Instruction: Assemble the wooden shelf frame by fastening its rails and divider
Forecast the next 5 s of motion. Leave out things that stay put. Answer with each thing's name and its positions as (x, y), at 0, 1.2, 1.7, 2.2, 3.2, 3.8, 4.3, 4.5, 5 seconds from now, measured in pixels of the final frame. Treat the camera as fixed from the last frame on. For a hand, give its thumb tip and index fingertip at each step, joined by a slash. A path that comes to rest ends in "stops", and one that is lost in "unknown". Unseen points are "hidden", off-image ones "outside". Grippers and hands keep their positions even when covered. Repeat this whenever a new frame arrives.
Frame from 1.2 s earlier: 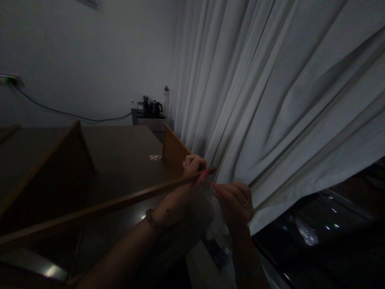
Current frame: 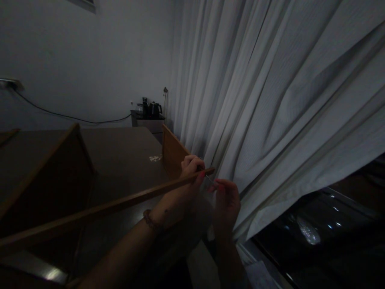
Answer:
small metal hex key: (211, 181) (210, 180) (210, 182) (212, 183) (210, 180) (212, 183) (216, 187) (215, 187) (210, 185)
right hand: (220, 185)/(215, 184) (216, 183)/(207, 201) (216, 184)/(208, 201) (220, 184)/(211, 200) (214, 182)/(210, 201) (219, 184)/(210, 198) (216, 194)/(218, 181) (210, 196)/(214, 184) (209, 186)/(211, 186)

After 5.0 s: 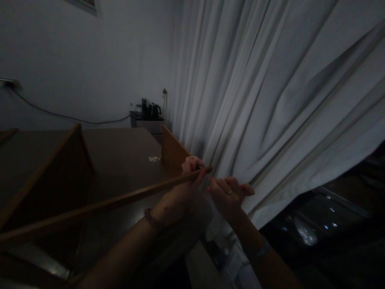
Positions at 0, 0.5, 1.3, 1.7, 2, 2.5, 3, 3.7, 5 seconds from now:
small metal hex key: (209, 183) (207, 179) (210, 179) (226, 184) (223, 185) (216, 194) hidden hidden hidden
right hand: (207, 183)/(210, 184) (208, 182)/(209, 184) (214, 182)/(213, 182) (235, 186)/(228, 181) (228, 186)/(221, 190) (221, 190)/(216, 195) (224, 182)/(219, 191) (212, 167)/(208, 171) (224, 178)/(222, 169)

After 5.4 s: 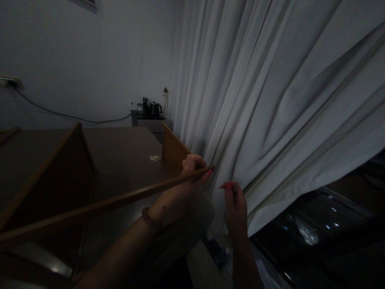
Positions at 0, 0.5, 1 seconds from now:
right hand: (230, 186)/(223, 188) (209, 171)/(210, 176) (208, 170)/(209, 174)

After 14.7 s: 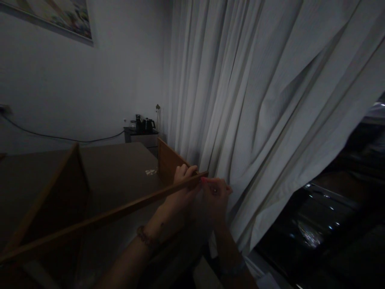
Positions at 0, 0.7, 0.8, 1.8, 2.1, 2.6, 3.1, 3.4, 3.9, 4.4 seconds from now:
right hand: (201, 180)/(204, 182) (201, 176)/(196, 173) (200, 176)/(197, 173) (210, 180)/(214, 181) (202, 174)/(212, 172) (204, 174)/(206, 168) (227, 190)/(212, 186) (215, 184)/(208, 182) (211, 184)/(205, 182) (207, 187)/(203, 181)

